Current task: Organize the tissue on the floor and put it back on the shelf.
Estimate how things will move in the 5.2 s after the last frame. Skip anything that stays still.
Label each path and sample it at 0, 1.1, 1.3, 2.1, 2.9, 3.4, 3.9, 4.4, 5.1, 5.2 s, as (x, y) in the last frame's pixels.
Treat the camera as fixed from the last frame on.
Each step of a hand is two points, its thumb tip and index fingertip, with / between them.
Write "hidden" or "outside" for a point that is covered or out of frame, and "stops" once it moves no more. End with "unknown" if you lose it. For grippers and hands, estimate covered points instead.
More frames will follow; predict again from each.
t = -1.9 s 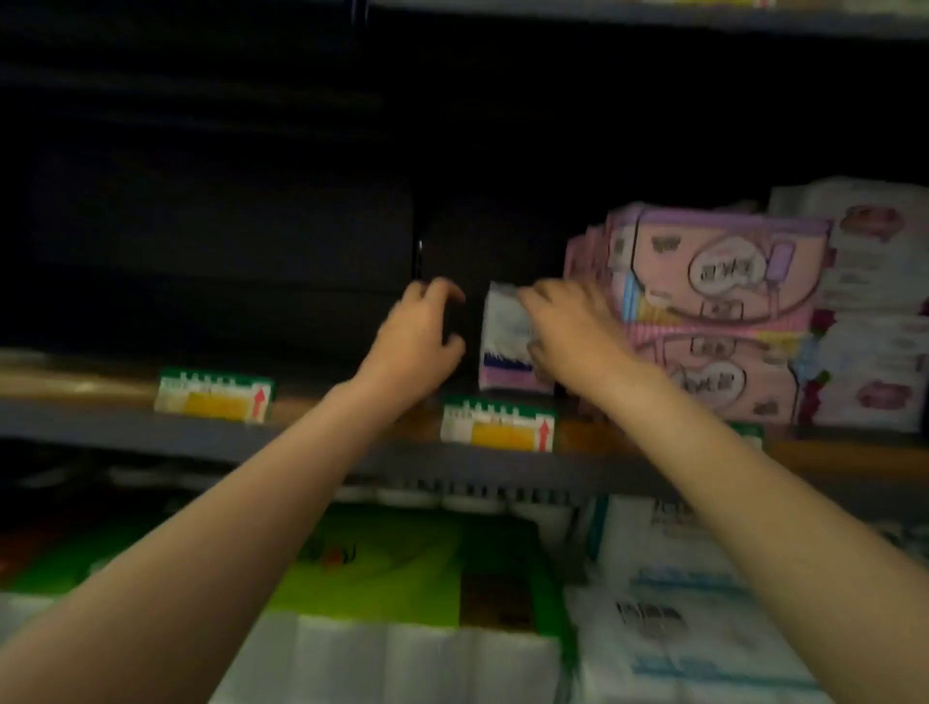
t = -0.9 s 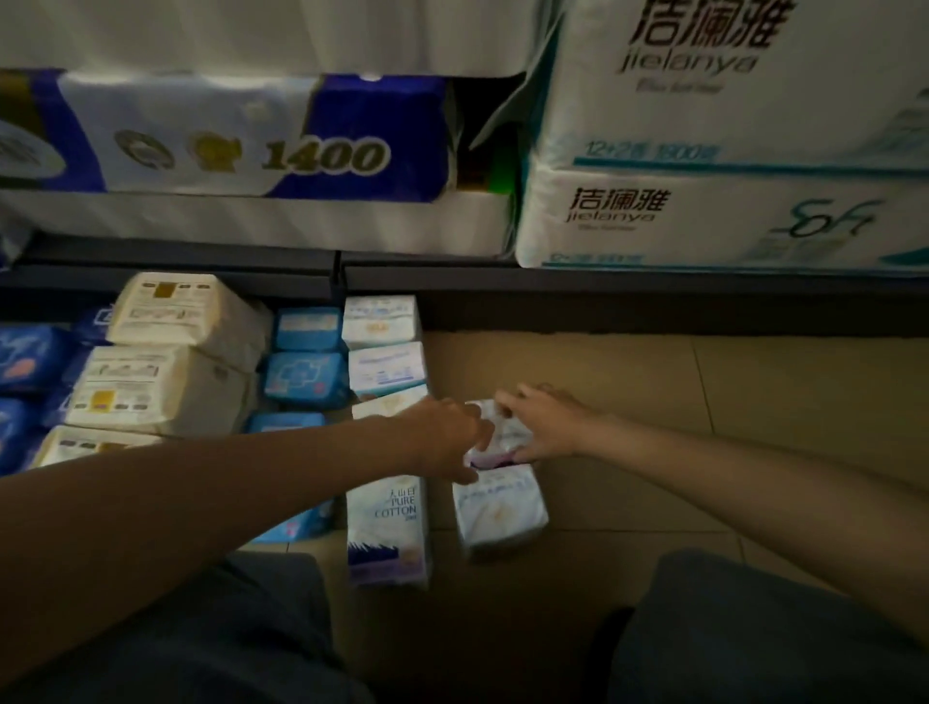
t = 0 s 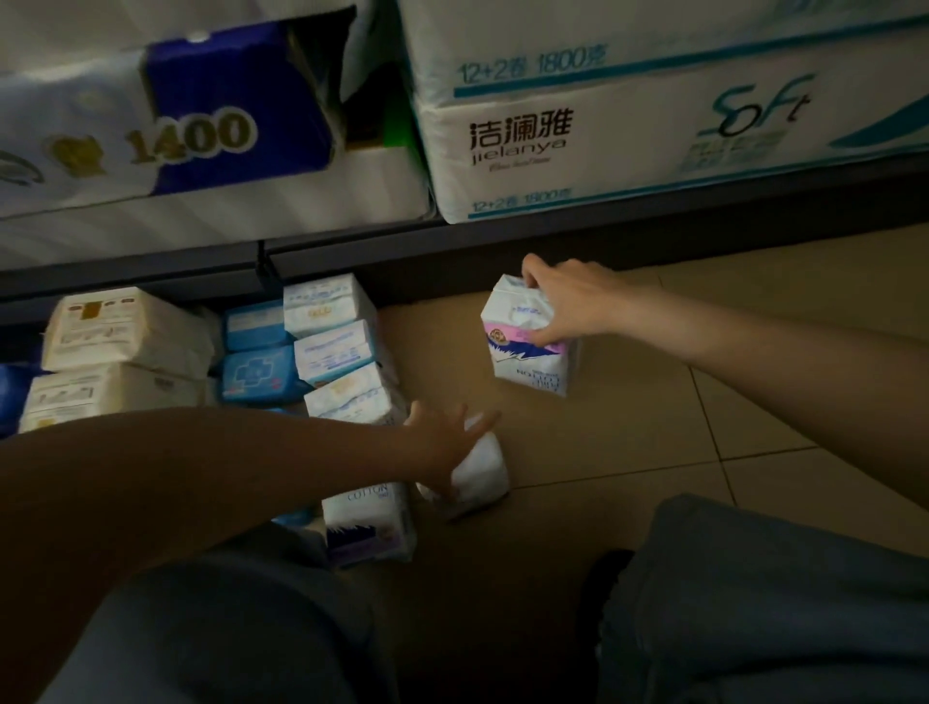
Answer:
white Pure Cotton pack with pink band: (528, 337) (480, 158) (495, 260) (705, 343) (665, 324) hidden hidden hidden hidden hidden
white Pure Cotton pack with pink band: (473, 467) (384, 346) (384, 346) (567, 345) (582, 342) hidden hidden hidden hidden hidden
left hand: (457, 497)/(501, 402) (341, 262)/(359, 225) (371, 353)/(385, 308) (550, 330)/(612, 290) (566, 354)/(587, 308) unknown
right hand: (524, 343)/(526, 288) (475, 117)/(468, 50) (482, 238)/(471, 187) (691, 340)/(676, 282) (663, 314)/(665, 269) unknown

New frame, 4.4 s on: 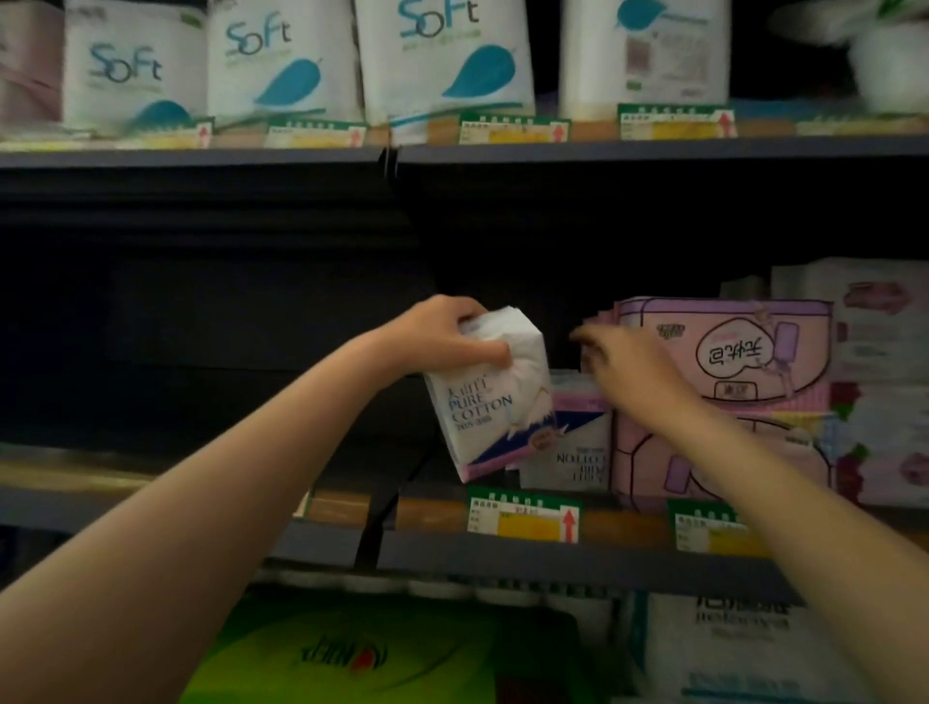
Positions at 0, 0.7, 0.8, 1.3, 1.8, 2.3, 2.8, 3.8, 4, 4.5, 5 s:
white Pure Cotton pack with pink band: (491, 395) (441, 443) (448, 431) (470, 418) hidden hidden hidden hidden (500, 504) hidden hidden
white Pure Cotton pack with pink band: outside outside outside outside outside outside outside outside outside (578, 425) (565, 437)
white Pure Cotton pack with blue band: outside outside outside outside outside outside outside outside (499, 690) (452, 406) (473, 426)
left hand: (512, 354)/(502, 329) (428, 389)/(422, 365) (413, 383)/(406, 347) (380, 409)/(390, 386) outside outside outside outside (496, 683)/(508, 611) (455, 374)/(443, 338) (442, 418)/(433, 353)
right hand: (589, 344)/(568, 320) (439, 458)/(443, 380) (446, 436)/(429, 361) (472, 403)/(448, 358) outside outside outside outside outside/(684, 601) (592, 401)/(574, 366) (552, 451)/(563, 380)

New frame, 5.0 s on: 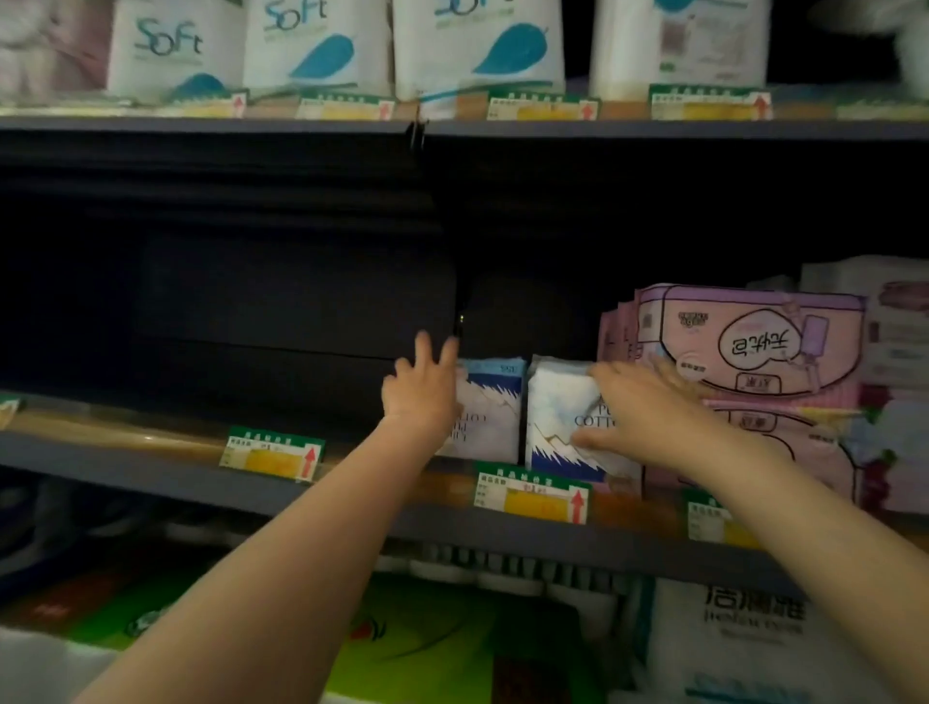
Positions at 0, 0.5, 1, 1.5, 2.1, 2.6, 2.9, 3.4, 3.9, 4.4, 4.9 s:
white Pure Cotton pack with blue band: (485, 409) hidden hidden hidden hidden hidden hidden (426, 452) hidden hidden hidden
white Pure Cotton pack with gold mark: outside outside outside outside outside outside outside (467, 346) (512, 406) (512, 406) hidden
white Pure Cotton pack with purple band: hidden hidden hidden hidden hidden outside outside (314, 339) (426, 361) (461, 382) (478, 412)
left hand: (454, 398)/(448, 334) outside outside unknown
right hand: (563, 433)/(578, 364) outside outside outside outside outside outside (469, 333)/(472, 283) (541, 378)/(547, 326) (569, 444)/(558, 354) (536, 421)/(531, 350)

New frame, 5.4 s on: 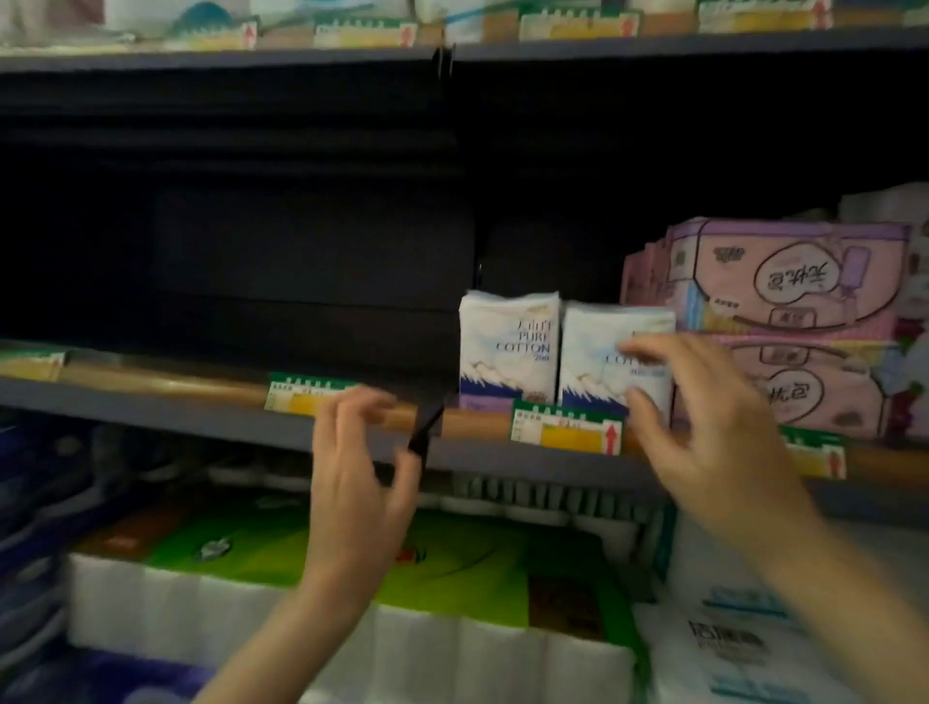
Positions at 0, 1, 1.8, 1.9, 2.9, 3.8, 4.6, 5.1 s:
white Pure Cotton pack with purple band: (508, 351) (508, 351) (508, 351) (508, 351) (508, 351) (508, 351) (508, 351) (484, 352)
small light blue pack: outside outside outside outside outside (381, 312) (387, 268) (387, 268)
small light blue pack: hidden outside outside outside outside (246, 317) (387, 361) (431, 350)
left hand: (408, 438)/(399, 396) outside outside outside outside (243, 304)/(241, 275) (378, 365)/(396, 331) (423, 355)/(447, 325)
right hand: (616, 388)/(602, 345) outside outside outside outside (374, 290)/(387, 267) (449, 260)/(436, 269) (455, 373)/(468, 284)

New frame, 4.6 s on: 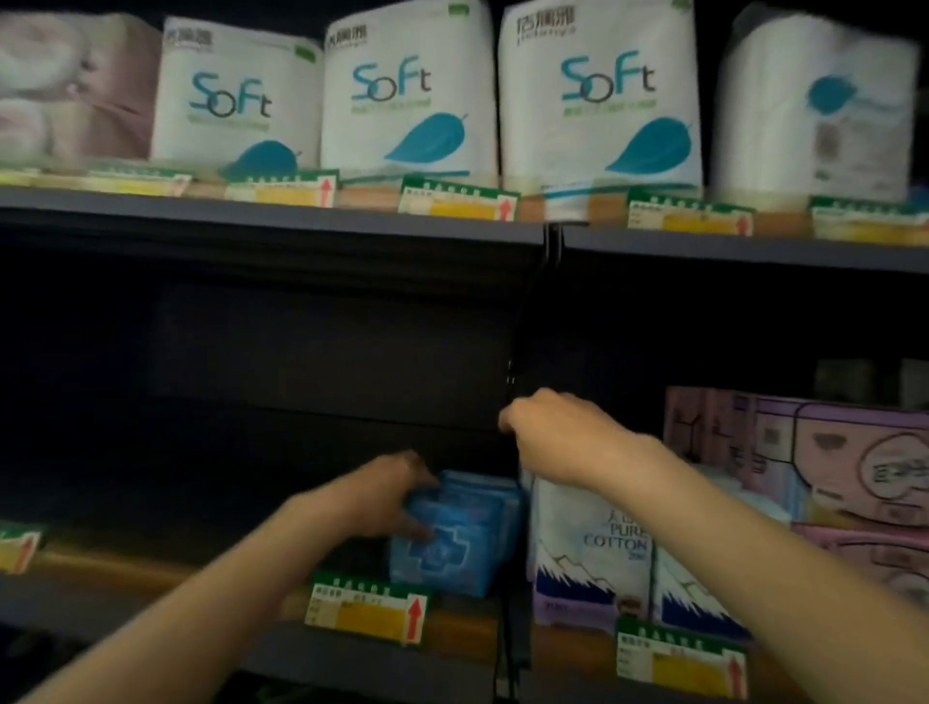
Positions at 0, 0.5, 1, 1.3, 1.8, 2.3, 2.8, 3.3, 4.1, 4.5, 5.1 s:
white Pure Cotton pack with purple band: (592, 552) (569, 543) (577, 547) (575, 542) (583, 551) stops
small light blue pack: (447, 540) (484, 507) (484, 497) (495, 502) (497, 576) hidden hidden hidden hidden hidden hidden
small light blue pack: hidden hidden hidden hidden hidden hidden outside outside (453, 452) (479, 489) (479, 489)
small light blue pack: hidden hidden hidden hidden hidden hidden hidden hidden outside (277, 524) (475, 544)
left hand: (432, 537)/(443, 483) (469, 506)/(492, 465) (475, 498)/(498, 461) (487, 482)/(508, 431) outside unknown
right hand: (527, 432)/(504, 430) (532, 562)/(535, 444) (538, 563)/(542, 452) (540, 565)/(547, 457) (546, 602)/(557, 518) unknown

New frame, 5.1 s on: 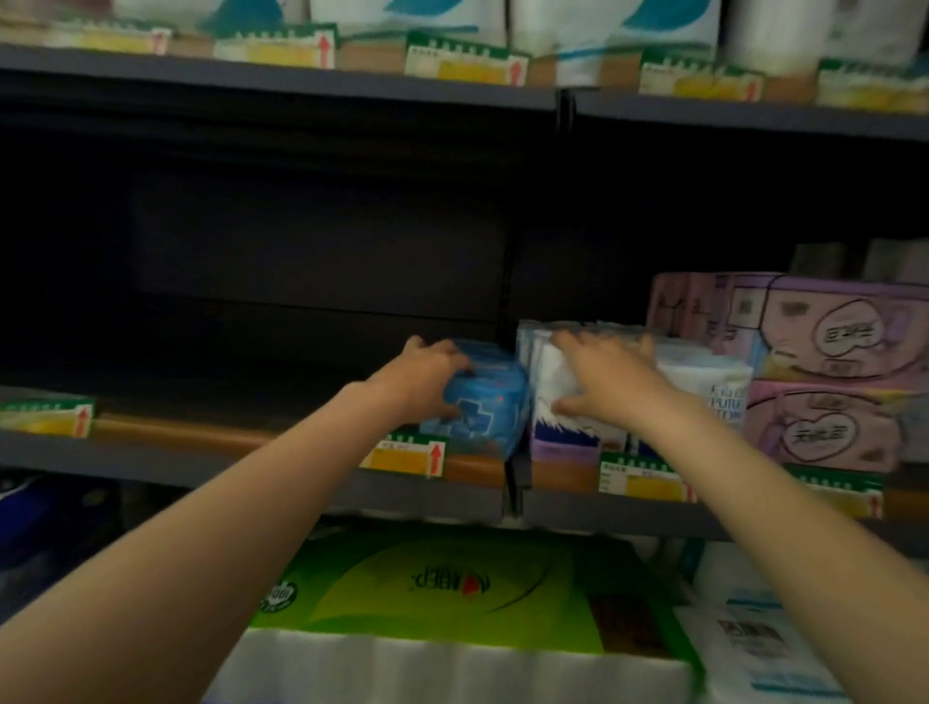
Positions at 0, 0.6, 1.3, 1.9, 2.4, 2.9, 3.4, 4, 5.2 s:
cream tissue pack with gold label: outside outside outside outside outside outside outside outside (370, 386)
cream tissue pack with gold label: outside outside outside outside outside outside outside outside (302, 340)
left hand: (464, 410)/(473, 362) (427, 396)/(422, 347) outside outside outside outside outside outside (307, 338)/(332, 265)
right hand: (549, 404)/(549, 330) (551, 408)/(551, 326) (432, 693)/(423, 671) outside outside outside outside outside/(420, 671) (447, 308)/(433, 300)

